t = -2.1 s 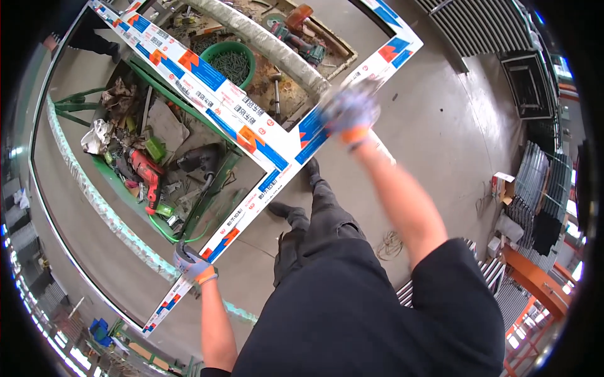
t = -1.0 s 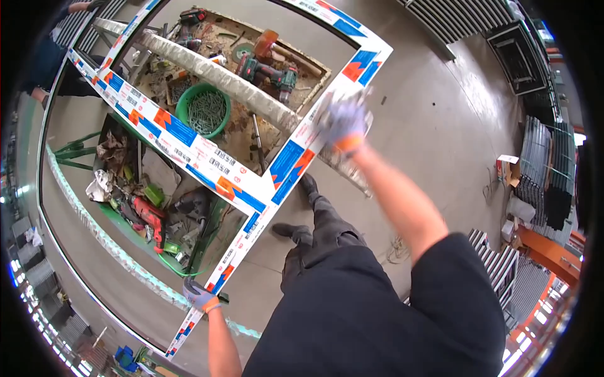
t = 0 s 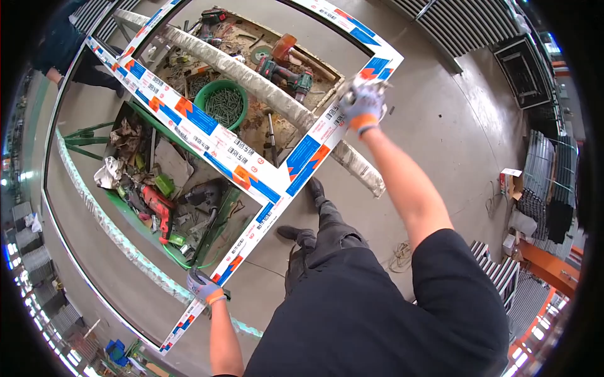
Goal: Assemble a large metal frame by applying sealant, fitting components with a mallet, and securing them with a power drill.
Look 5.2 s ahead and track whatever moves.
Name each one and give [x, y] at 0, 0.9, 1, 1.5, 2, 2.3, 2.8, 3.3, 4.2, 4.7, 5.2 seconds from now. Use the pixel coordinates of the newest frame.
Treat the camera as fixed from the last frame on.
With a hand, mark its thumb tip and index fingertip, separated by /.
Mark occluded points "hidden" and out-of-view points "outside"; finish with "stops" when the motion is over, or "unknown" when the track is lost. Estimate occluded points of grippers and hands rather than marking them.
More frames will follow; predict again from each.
dirty white rag: [361, 94] [377, 65] [386, 50] [366, 104] [397, 60] [371, 97] [376, 91] [391, 61] [357, 106] [247, 262] [258, 289]
left hand: [196, 274]/[191, 270] [193, 281]/[189, 276] [192, 273]/[188, 270] [193, 283]/[190, 280] [197, 284]/[196, 281] [196, 285]/[195, 284] [197, 284]/[196, 281] [201, 284]/[199, 281] [206, 283]/[200, 279] [212, 273]/[204, 270] [266, 291]/[249, 290]
right hand: [340, 101]/[349, 94] [358, 82]/[364, 74] [376, 50]/[382, 47] [354, 106]/[363, 94] [383, 47]/[391, 48] [354, 106]/[359, 97] [359, 102]/[362, 97] [377, 58]/[381, 59] [345, 116]/[350, 109] [240, 279]/[240, 269] [255, 289]/[252, 285]

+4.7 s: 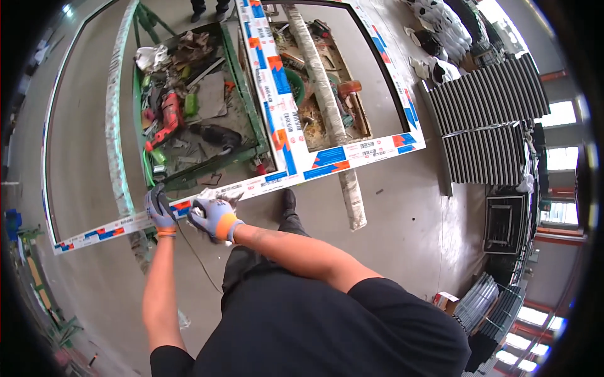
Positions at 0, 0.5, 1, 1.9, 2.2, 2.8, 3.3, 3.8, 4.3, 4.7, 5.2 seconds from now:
large metal window frame with printed protective tape: [264, 61] [264, 61] [264, 61] [250, 21] [244, 20] hidden hidden outside outside outside [215, 27]
dirty white rag: [213, 205] [200, 241] [166, 134] [180, 147] stops
left hand: [164, 199]/[159, 190] [203, 250]/[188, 238] [163, 152]/[146, 145] [156, 233]/[164, 220] [155, 222]/[165, 208] [63, 272]/[55, 245] unknown
right hand: [194, 216]/[198, 209] [204, 234]/[201, 230] [278, 202]/[275, 202] [256, 197]/[256, 185] [255, 195]/[258, 178] [157, 230]/[153, 199] unknown

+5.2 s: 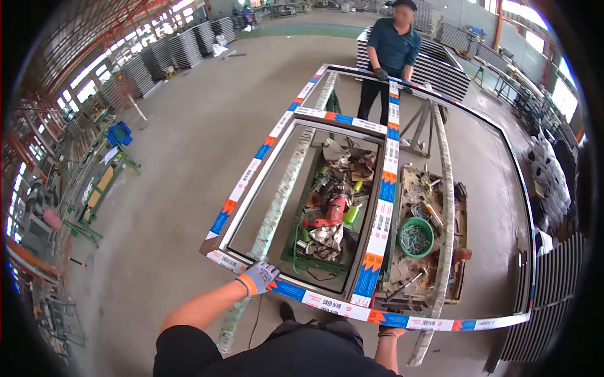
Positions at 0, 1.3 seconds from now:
large metal window frame with printed protective tape: [389, 170] [379, 196]
left hand: [269, 288]/[274, 274] [260, 297]/[267, 280]

